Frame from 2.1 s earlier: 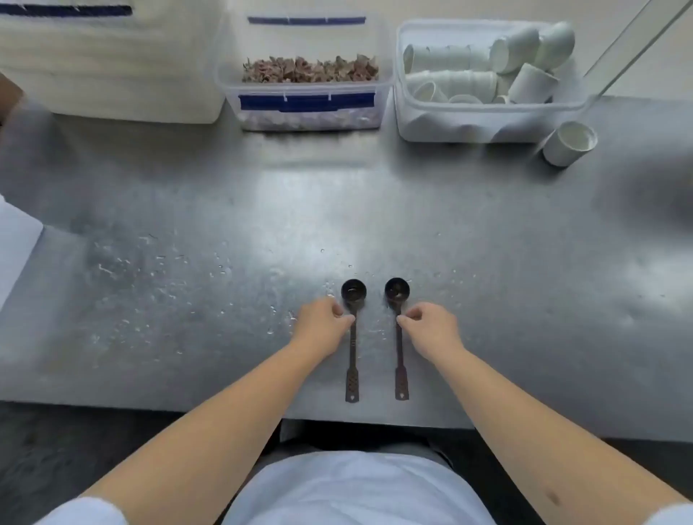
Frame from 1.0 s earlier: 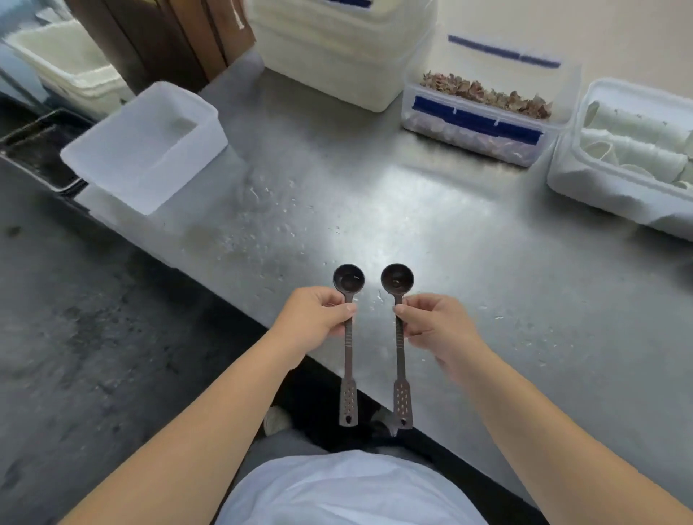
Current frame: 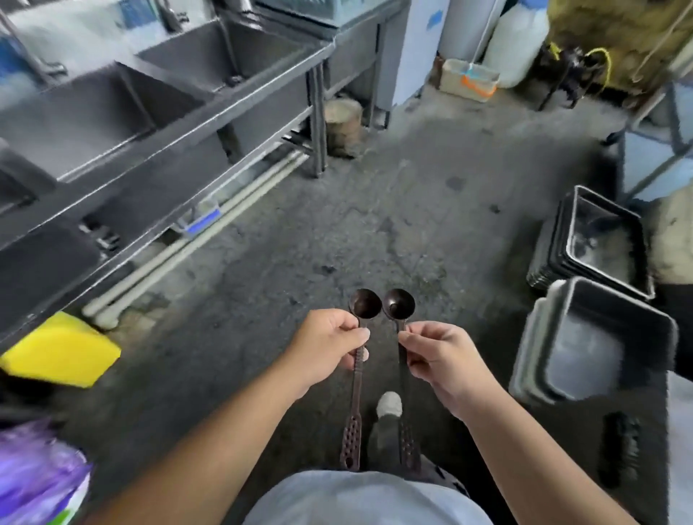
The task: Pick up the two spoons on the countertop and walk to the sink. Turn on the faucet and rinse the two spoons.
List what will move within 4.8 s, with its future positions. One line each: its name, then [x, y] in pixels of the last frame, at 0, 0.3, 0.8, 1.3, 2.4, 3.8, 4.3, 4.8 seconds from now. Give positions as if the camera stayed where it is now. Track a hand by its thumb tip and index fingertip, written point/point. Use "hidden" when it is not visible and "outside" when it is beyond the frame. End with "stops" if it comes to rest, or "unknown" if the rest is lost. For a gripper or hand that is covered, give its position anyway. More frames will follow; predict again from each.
dark brown long-handled measuring spoon: [358, 379] [302, 291] [221, 228] [118, 152] [119, 151] [142, 185] stops
dark brown long-handled measuring spoon: [405, 379] [341, 273] [249, 205] [152, 141] [144, 137] [143, 149] stops
left hand: [364, 334]/[360, 342] [295, 257]/[296, 263] [201, 204]/[205, 208] [108, 134]/[111, 134] [116, 153]/[111, 147] [92, 147]/[89, 159] [44, 53]/[35, 53] [46, 59]/[37, 58]
right hand: [396, 336]/[406, 349] [321, 251]/[327, 252] [225, 196]/[224, 194] [135, 134]/[131, 132] [142, 135]/[140, 132] [131, 128]/[133, 131] [58, 64]/[67, 73] [68, 67]/[66, 66]

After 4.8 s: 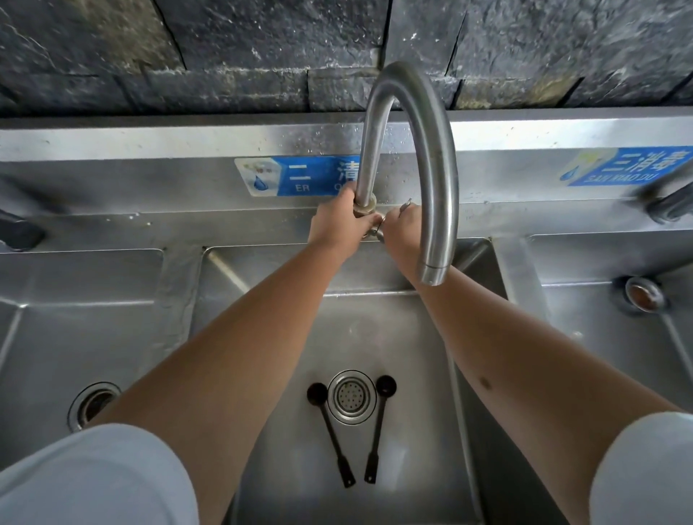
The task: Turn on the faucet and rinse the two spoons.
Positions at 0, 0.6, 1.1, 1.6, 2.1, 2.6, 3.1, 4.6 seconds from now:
dark brown long-handled measuring spoon: [378, 429] [378, 429] [378, 429] [378, 429] [373, 460] [397, 489] [421, 485] [397, 400]
left hand: [377, 213]/[365, 199] [375, 214]/[365, 202] [363, 298]/[344, 277] [375, 416]/[377, 415] [369, 442]/[376, 450] [392, 418]/[401, 419] [388, 395]/[387, 408] [378, 330]/[397, 325]
right hand: [400, 216]/[397, 226] [400, 221]/[398, 228] [391, 286]/[399, 288] [383, 417]/[383, 421] [372, 441]/[376, 451] [390, 452]/[381, 450] [407, 444]/[395, 455] [385, 378]/[367, 360]

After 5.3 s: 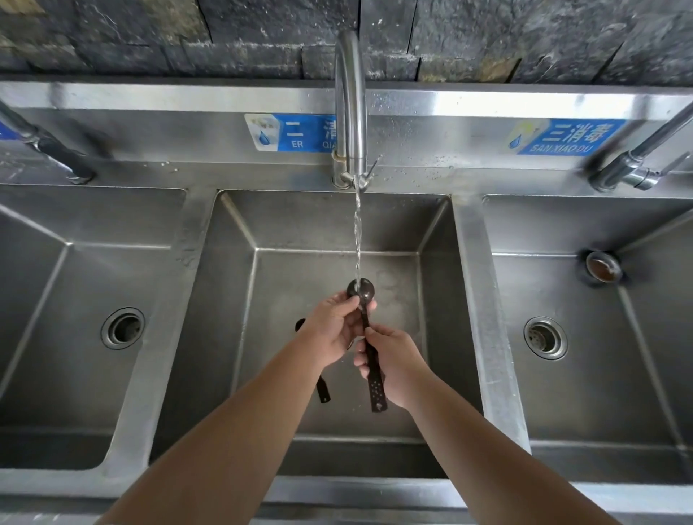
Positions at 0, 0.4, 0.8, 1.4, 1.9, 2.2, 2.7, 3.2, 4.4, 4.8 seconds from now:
dark brown long-handled measuring spoon: [369, 345] [357, 280] [360, 230] [371, 356] [483, 354] [574, 351] [544, 385] [522, 398] [524, 382] [524, 382]
left hand: [359, 302]/[368, 296] [355, 268]/[364, 266] [360, 216]/[370, 211] [370, 335]/[369, 335] [479, 332]/[489, 333] [572, 335]/[582, 336] [555, 377]/[564, 379] [536, 389]/[536, 387] [342, 333]/[326, 302] [310, 350]/[302, 345]
right hand: [365, 334]/[352, 335] [353, 274]/[341, 274] [354, 224]/[345, 223] [368, 345]/[354, 347] [473, 344]/[472, 344] [564, 342]/[562, 346] [561, 378]/[568, 379] [544, 395]/[544, 392] [332, 340]/[341, 297] [315, 353]/[322, 352]

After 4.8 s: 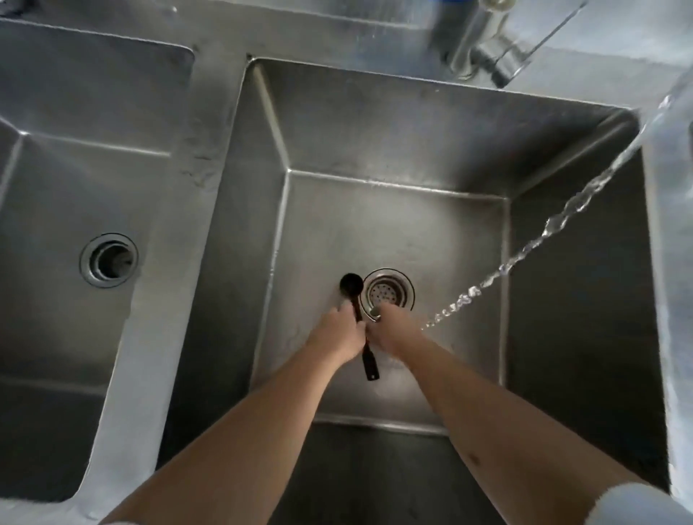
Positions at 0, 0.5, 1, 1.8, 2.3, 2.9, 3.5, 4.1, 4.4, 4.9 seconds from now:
dark brown long-handled measuring spoon: [362, 327] [373, 340] [464, 364] [498, 368] [507, 309] [549, 146] [507, 302] [497, 353] [540, 242] [571, 116]
left hand: [362, 320]/[349, 309] [365, 307]/[362, 299] [444, 311]/[452, 290] [465, 293]/[484, 288] [510, 262]/[518, 278] [531, 111]/[542, 92] [513, 262]/[518, 269] [492, 312]/[513, 325] [528, 222]/[587, 213] [549, 94]/[579, 73]
right hand: [367, 322]/[373, 320] [366, 331]/[370, 334] [454, 352]/[446, 352] [491, 353]/[475, 364] [493, 293]/[487, 302] [544, 129]/[537, 139] [496, 291]/[482, 302] [486, 345]/[465, 345] [520, 243]/[511, 234] [552, 108]/[553, 115]

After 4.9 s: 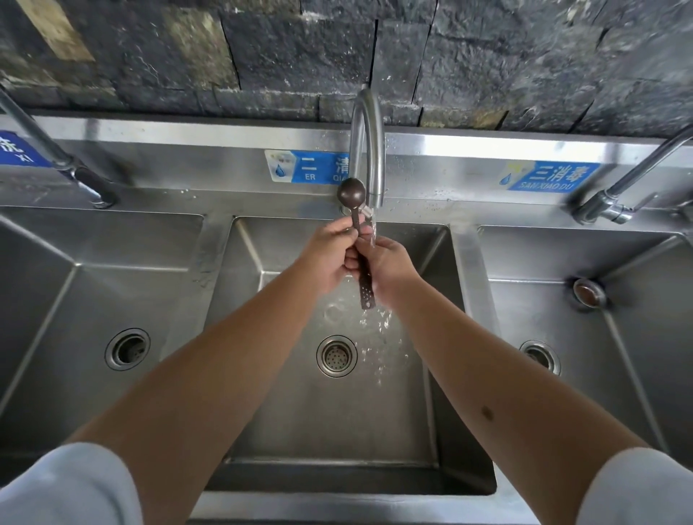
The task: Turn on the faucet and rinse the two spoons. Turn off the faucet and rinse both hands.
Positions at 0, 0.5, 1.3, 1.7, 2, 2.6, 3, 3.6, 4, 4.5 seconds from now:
dark brown long-handled measuring spoon: [360, 245] [367, 395] [483, 399] [576, 382] [553, 393] [506, 402] [515, 389] stops
left hand: [354, 236]/[367, 227] [363, 378]/[363, 382] [474, 374]/[482, 371] [567, 370]/[567, 358] [543, 381]/[550, 387] [505, 393]/[501, 390] [524, 378]/[497, 368] [457, 311]/[434, 272] [351, 311]/[341, 262] [337, 269]/[337, 241]
right hand: [354, 242]/[349, 246] [362, 386]/[355, 391] [476, 386]/[470, 397] [572, 384]/[568, 381] [550, 394]/[553, 397] [509, 398]/[505, 401] [532, 393]/[531, 402] [455, 319]/[462, 286] [355, 315]/[355, 275] [344, 268]/[352, 260]

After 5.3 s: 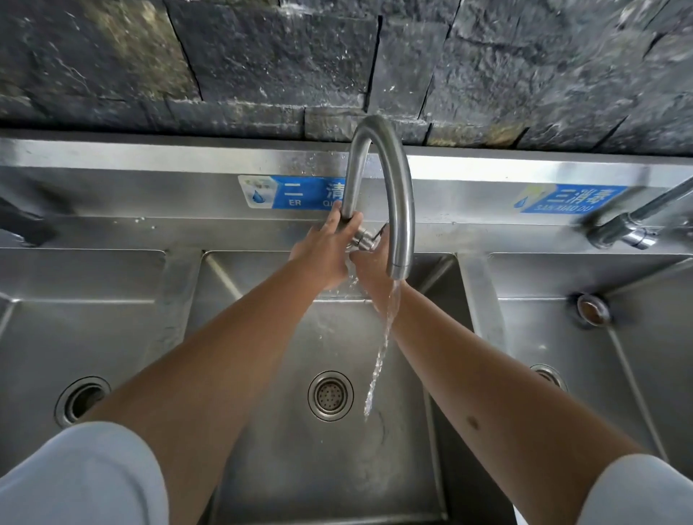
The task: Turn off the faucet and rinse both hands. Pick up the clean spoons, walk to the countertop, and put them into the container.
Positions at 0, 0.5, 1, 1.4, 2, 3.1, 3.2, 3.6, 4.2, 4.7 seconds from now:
dark brown long-handled measuring spoon: [528, 431] [528, 431] [528, 431] [528, 431] [528, 431] [528, 431] [533, 435] [552, 427] [639, 425] [642, 473]
dark brown long-handled measuring spoon: [551, 452] [551, 452] [551, 452] [551, 452] [551, 452] [551, 452] [552, 451] [565, 442] outside outside
left hand: [336, 268]/[360, 214] [346, 271]/[362, 216] [359, 342]/[343, 293] [354, 467]/[333, 390] [464, 484]/[441, 407] [530, 435]/[512, 428] [522, 428]/[508, 424] [535, 409]/[534, 419] [604, 393]/[619, 398] [614, 436]/[610, 431]
right hand: [366, 244]/[374, 230] [366, 246]/[362, 235] [353, 345]/[364, 300] [349, 490]/[374, 395] [463, 496]/[480, 414] [548, 449]/[544, 447] [545, 448]/[541, 444] [559, 436]/[554, 438] [684, 428]/[682, 428] [677, 460]/[686, 459]

